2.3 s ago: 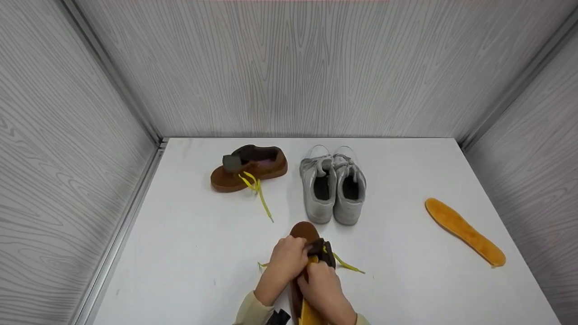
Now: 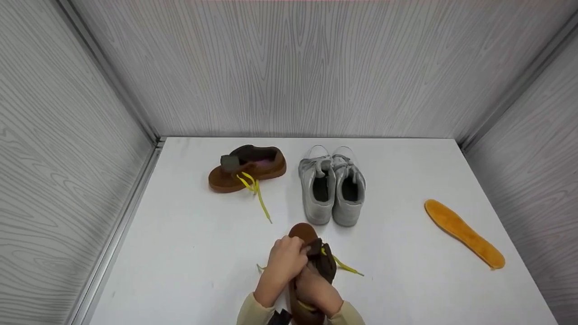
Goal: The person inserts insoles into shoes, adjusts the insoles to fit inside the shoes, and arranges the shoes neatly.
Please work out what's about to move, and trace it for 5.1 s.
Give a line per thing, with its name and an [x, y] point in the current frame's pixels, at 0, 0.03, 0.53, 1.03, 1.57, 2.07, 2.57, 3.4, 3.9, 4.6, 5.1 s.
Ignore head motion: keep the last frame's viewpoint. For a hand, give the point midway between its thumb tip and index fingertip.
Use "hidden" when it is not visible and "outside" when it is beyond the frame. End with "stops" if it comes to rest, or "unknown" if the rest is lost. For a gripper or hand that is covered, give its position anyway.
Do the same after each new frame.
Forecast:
orange insole: hidden hidden hidden hidden [305, 280] [303, 281] [305, 276] hidden hidden [310, 298] [310, 298]
left hand: [299, 246] [299, 246] [300, 248] [299, 247] [299, 248] [299, 248] [299, 247] [301, 248] [300, 249] [298, 258] [289, 258]

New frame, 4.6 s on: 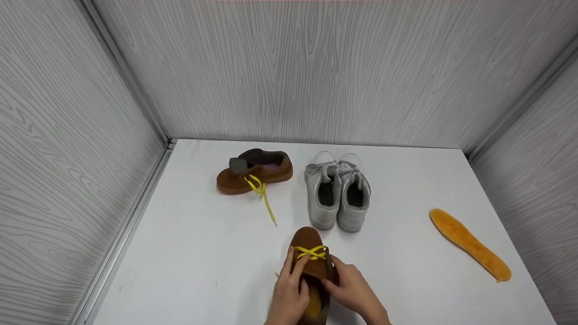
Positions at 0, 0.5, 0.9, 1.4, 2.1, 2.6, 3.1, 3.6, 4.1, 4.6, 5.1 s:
brown shoe with yellow laces: [311, 276] [311, 276] [310, 274] [310, 277] [334, 280] [345, 282] [319, 275] [292, 247] [291, 225] stops
orange insole: [313, 302] [313, 302] [313, 302] [313, 302] [332, 306] [344, 309] [320, 298] [291, 263] [290, 238] [292, 234] [291, 231]
left hand: [302, 261] [293, 260] [293, 259] [293, 259] [315, 264] [327, 266] [300, 260] [272, 228] [275, 205] [278, 201] [281, 196]
right hand: [318, 263] [318, 263] [318, 265] [317, 266] [341, 279] [353, 285] [329, 271] [303, 240] [299, 213] [301, 208] [304, 205]

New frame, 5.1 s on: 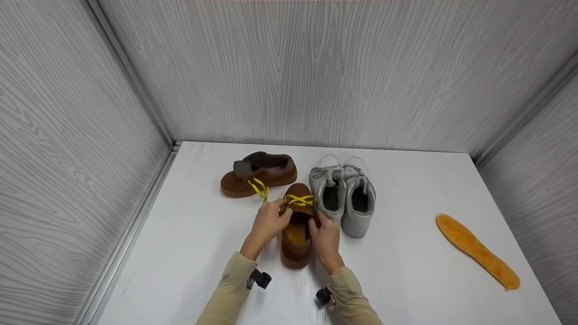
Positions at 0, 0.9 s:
left hand: [285, 200] [264, 170]
right hand: [308, 210] [306, 225]

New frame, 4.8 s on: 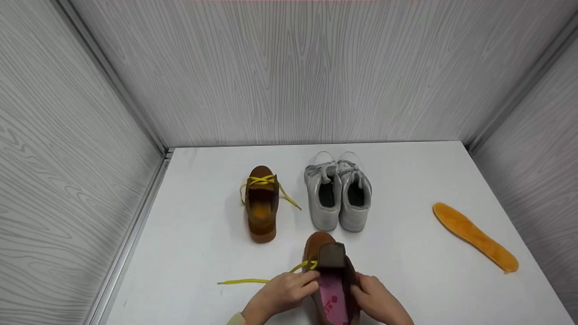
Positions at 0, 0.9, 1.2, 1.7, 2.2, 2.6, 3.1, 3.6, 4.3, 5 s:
orange insole: [475, 237] [475, 237] [475, 237] [475, 237] [475, 237] [470, 241] [459, 241] [441, 222] [378, 240] [339, 274]
left hand: [310, 280] [314, 278] [316, 267] [326, 244] [324, 244] [324, 244] [322, 242] [323, 240] [329, 227] [331, 242]
right hand: [341, 278] [341, 278] [343, 269] [411, 222] [455, 227] [456, 233] [449, 233] [429, 212] [368, 230] [324, 264]

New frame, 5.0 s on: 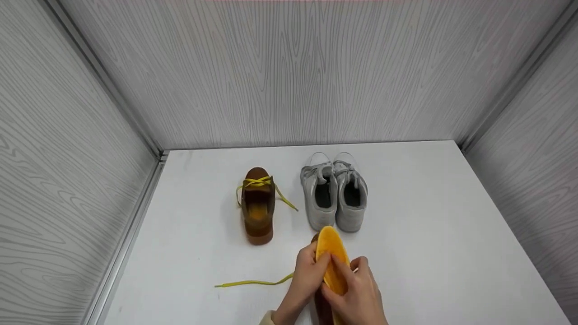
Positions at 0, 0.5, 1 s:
orange insole: [336, 275] [348, 294] [338, 305]
left hand: [328, 242] [322, 234] [316, 245]
right hand: [321, 265] [334, 289] [332, 315]

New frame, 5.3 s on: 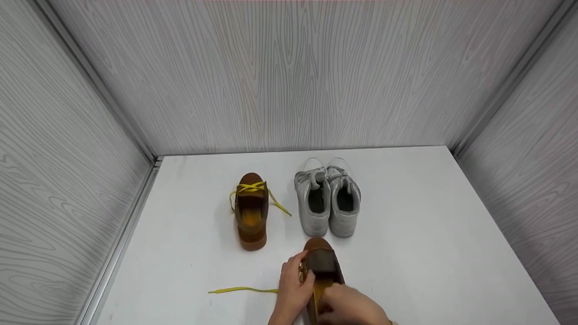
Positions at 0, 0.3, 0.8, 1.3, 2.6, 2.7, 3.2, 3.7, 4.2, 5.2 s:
brown shoe with yellow laces: [323, 283] [325, 284] [324, 284] [324, 285] [324, 284] [323, 286] [303, 276] [289, 243] [289, 231] [281, 206]
orange insole: hidden [325, 302] [326, 302] [327, 305] [326, 306] [325, 307] [305, 292] [289, 253] [288, 238] [281, 214]
left hand: [306, 256] [308, 261] [305, 272] [309, 271] [305, 279] [304, 279] [283, 265] [268, 227] [270, 211] [259, 214]

